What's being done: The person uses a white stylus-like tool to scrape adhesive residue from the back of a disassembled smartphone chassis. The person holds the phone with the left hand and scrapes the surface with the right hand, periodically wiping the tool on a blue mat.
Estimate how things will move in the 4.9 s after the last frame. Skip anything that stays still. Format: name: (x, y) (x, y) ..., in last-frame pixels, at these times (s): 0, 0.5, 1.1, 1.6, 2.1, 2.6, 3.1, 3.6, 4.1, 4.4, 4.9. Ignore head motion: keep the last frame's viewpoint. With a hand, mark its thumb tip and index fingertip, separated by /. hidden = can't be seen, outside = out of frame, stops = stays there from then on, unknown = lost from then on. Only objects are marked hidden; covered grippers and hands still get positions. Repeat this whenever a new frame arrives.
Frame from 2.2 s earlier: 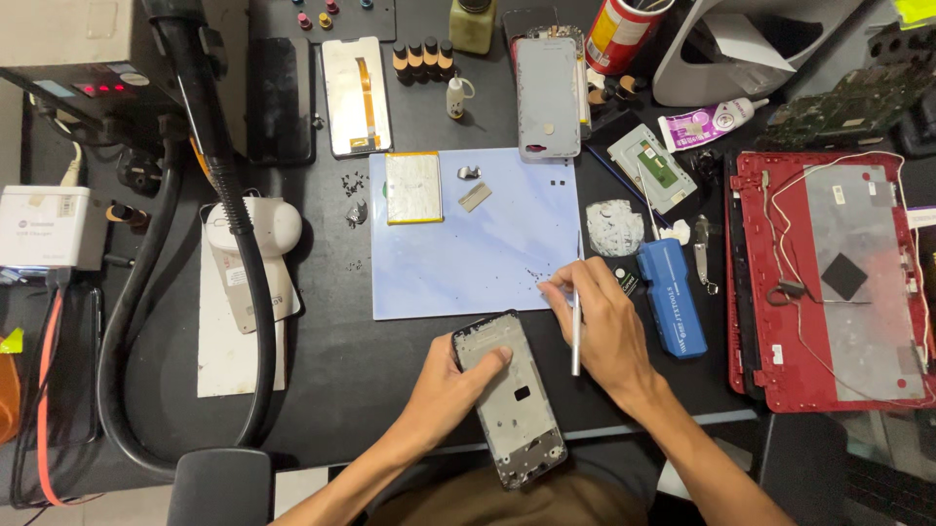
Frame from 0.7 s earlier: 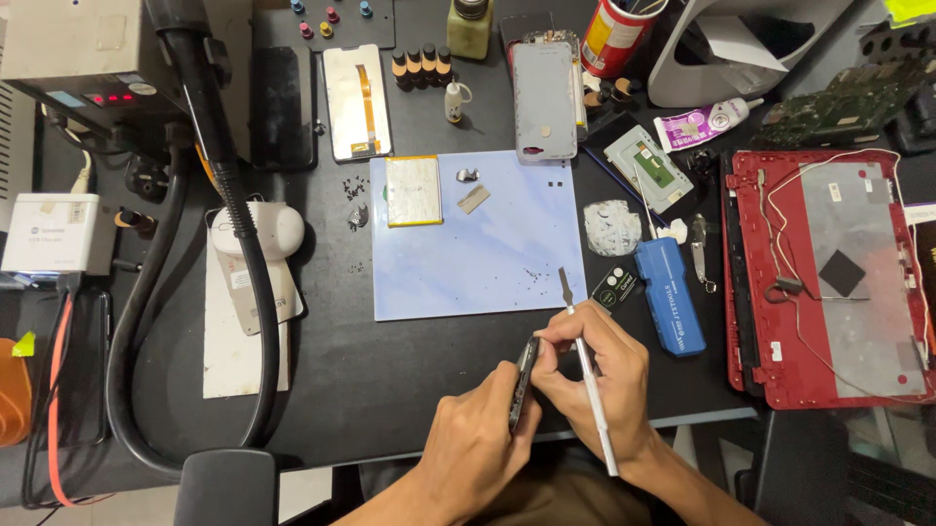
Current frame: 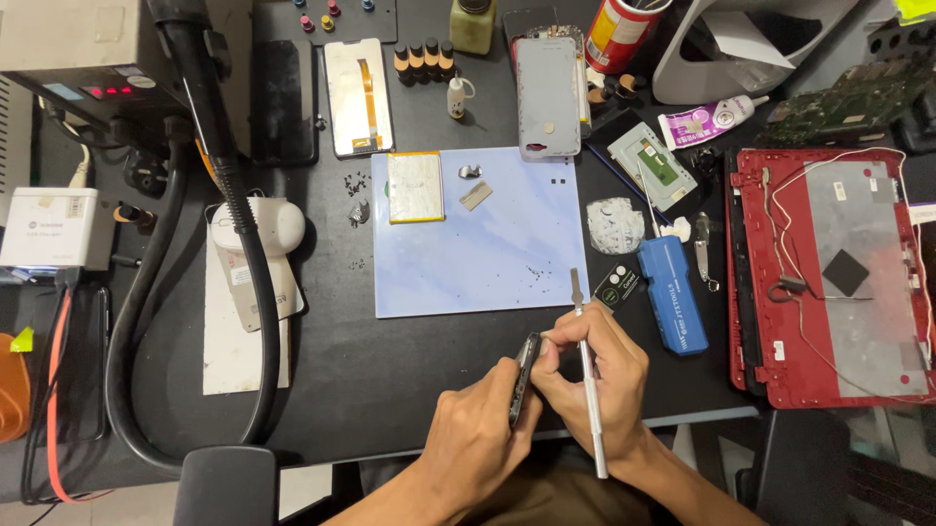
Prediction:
gray smartphone chassis with black rim: (522, 384) (515, 402) (499, 397) (495, 399) (496, 400) (495, 399) (499, 404) (507, 403) (499, 380) stops
white stylus-like scraping knife: (588, 376) (598, 328) (564, 380) (551, 388) (549, 386) (546, 383) (566, 355) (578, 364) (582, 363) (588, 366) (581, 368)
left hand: (535, 396)/(517, 383) (517, 358)/(523, 357) (491, 342)/(501, 356) (490, 344)/(496, 365) (491, 345)/(493, 365) (489, 345)/(495, 363) (497, 354)/(500, 365) (514, 364)/(511, 371) (513, 368)/(502, 372) (519, 372)/(510, 365) (518, 368)/(510, 361)
right hand: (537, 342)/(556, 343) (561, 296)/(566, 309) (531, 355)/(540, 341) (517, 364)/(525, 348) (515, 362)/(525, 353) (516, 363)/(523, 351) (538, 327)/(530, 317) (533, 340)/(534, 325) (530, 330)/(540, 315) stops

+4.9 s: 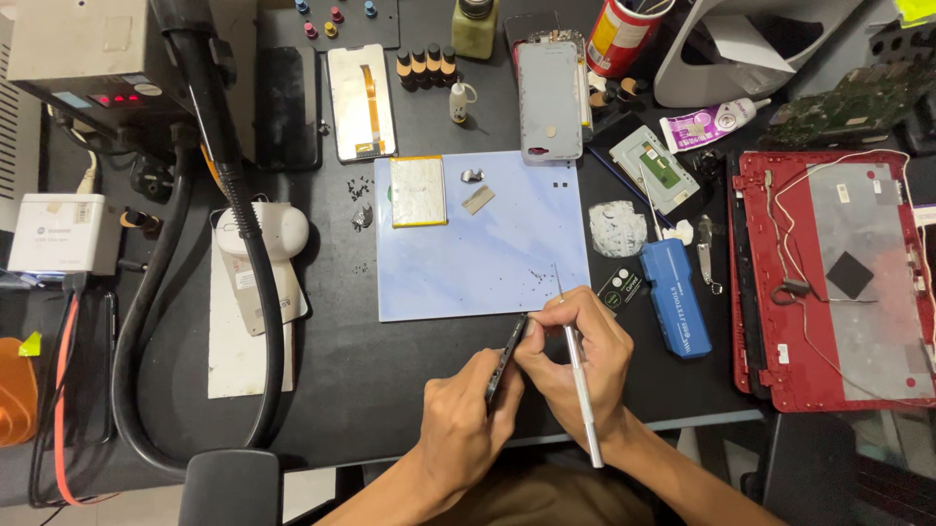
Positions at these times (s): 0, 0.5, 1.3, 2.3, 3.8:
gray smartphone chassis with black rim: (500, 377) (508, 383) (502, 392) (504, 411) (469, 347)
white stylus-like scraping knife: (578, 370) (585, 368) (599, 332) (566, 405) (571, 372)
left hand: (516, 370)/(507, 363) (507, 349)/(507, 357) (493, 334)/(505, 337) (504, 358)/(481, 346) (467, 332)/(456, 269)
right hand: (527, 325)/(540, 322) (536, 327)/(549, 319) (559, 289)/(546, 270) (535, 378)/(540, 365) (536, 346)/(547, 334)

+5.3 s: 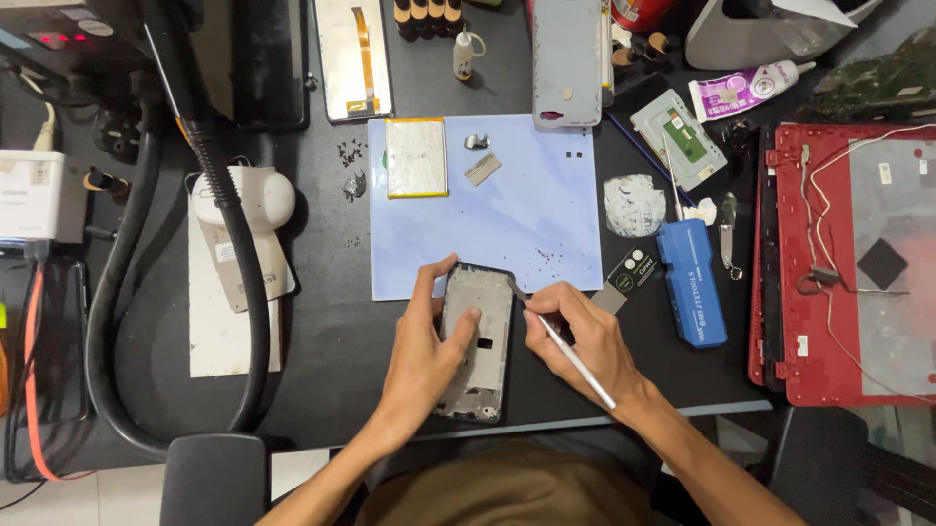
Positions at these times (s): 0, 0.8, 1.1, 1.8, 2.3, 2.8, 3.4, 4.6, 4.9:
white stylus-like scraping knife: (565, 346) (560, 347) (562, 339) (592, 381) (563, 358) (560, 352) stops
right hand: (528, 321)/(537, 308) (526, 319)/(537, 308) (529, 317)/(535, 305) (559, 344)/(586, 339) (529, 331)/(544, 314) (524, 318)/(539, 309) stops

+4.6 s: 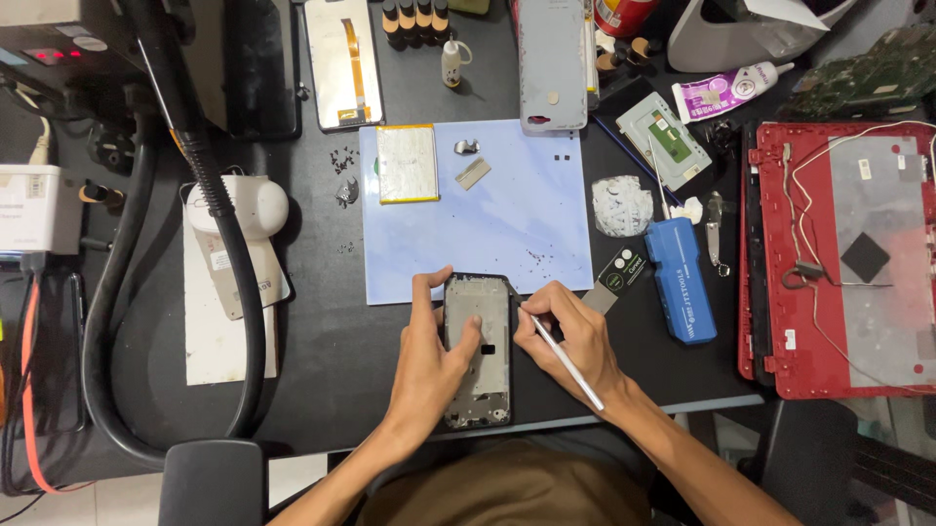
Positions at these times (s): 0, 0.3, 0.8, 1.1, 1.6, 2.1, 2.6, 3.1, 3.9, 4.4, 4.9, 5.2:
gray smartphone chassis with black rim: (477, 351) (477, 350) (468, 347) (462, 346) (456, 347) (454, 327) (459, 323) (467, 325) (459, 316) (450, 314) (458, 321) (460, 322)
white stylus-like scraping knife: (556, 349) (553, 348) (554, 339) (559, 327) (567, 335) (558, 354) (556, 357) (555, 360) (552, 350) (556, 336) (550, 360) (552, 359)
left hand: (474, 318)/(449, 274) (475, 319)/(450, 274) (469, 313)/(448, 268) (464, 315)/(445, 268) (462, 318)/(434, 256) (492, 341)/(435, 257) (492, 341)/(450, 260) (493, 337)/(447, 262) (490, 335)/(441, 248) (480, 334)/(443, 245) (490, 338)/(441, 253) (491, 338)/(440, 254)
right hand: (520, 319)/(532, 313) (520, 317)/(531, 311) (523, 314)/(529, 306) (521, 309)/(524, 300) (525, 311)/(536, 300) (522, 323)/(536, 312) (521, 324)/(535, 315) (521, 326)/(535, 319) (521, 318)/(532, 312) (518, 313)/(517, 299) (516, 328)/(527, 318) (518, 329)/(528, 319)

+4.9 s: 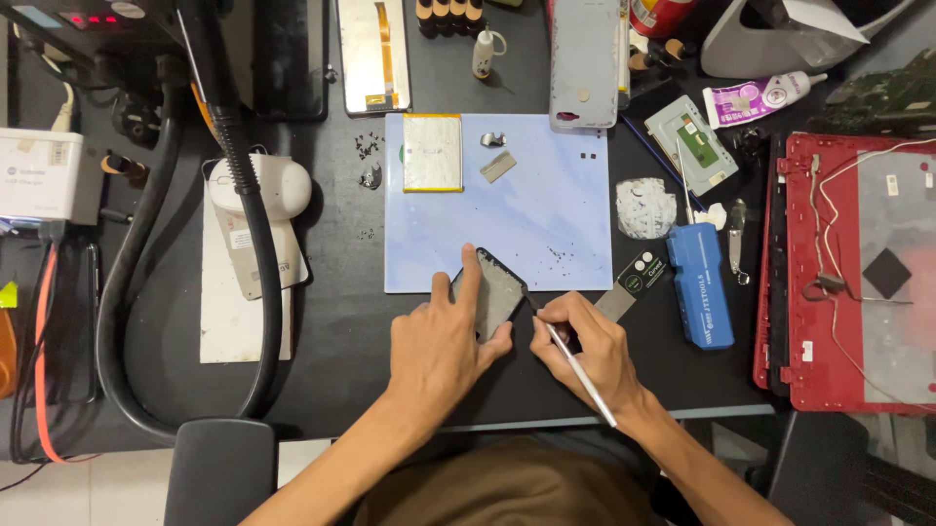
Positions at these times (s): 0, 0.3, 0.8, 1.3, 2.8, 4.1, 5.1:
gray smartphone chassis with black rim: (478, 314) (481, 315) (474, 310) (473, 310) (474, 310) (496, 330) (481, 316)
white stylus-like scraping knife: (569, 358) (571, 357) (574, 352) (575, 352) (575, 336) (620, 342) (584, 368)
left hand: (510, 332)/(465, 245) (510, 333)/(464, 246) (500, 330)/(462, 241) (505, 327)/(464, 238) (502, 329)/(467, 239) (529, 353)/(483, 257) (510, 327)/(455, 247)
right hand: (536, 324)/(548, 315) (539, 325)/(549, 316) (540, 323)/(548, 314) (541, 322)/(551, 314) (540, 309)/(547, 299) (588, 278)/(598, 282) (546, 325)/(559, 318)

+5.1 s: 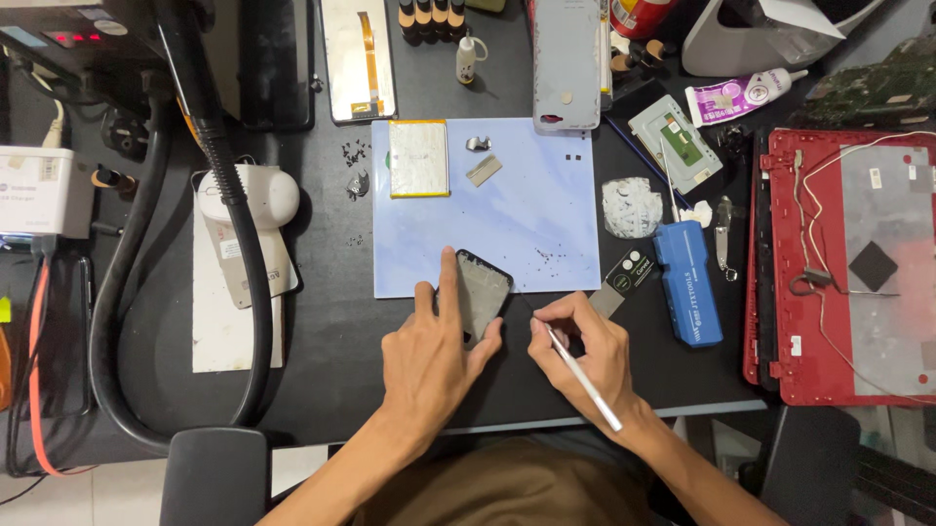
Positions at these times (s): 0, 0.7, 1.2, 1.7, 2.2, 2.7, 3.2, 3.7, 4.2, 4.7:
white stylus-like scraping knife: (572, 365) (545, 360) (552, 350) (562, 336) stops
right hand: (533, 324)/(546, 317) (517, 323)/(532, 318) (521, 317)/(535, 308) (528, 313)/(533, 298) (529, 316)/(541, 303) (527, 316)/(534, 306) (531, 308)/(540, 297) (524, 312)/(533, 306) stops

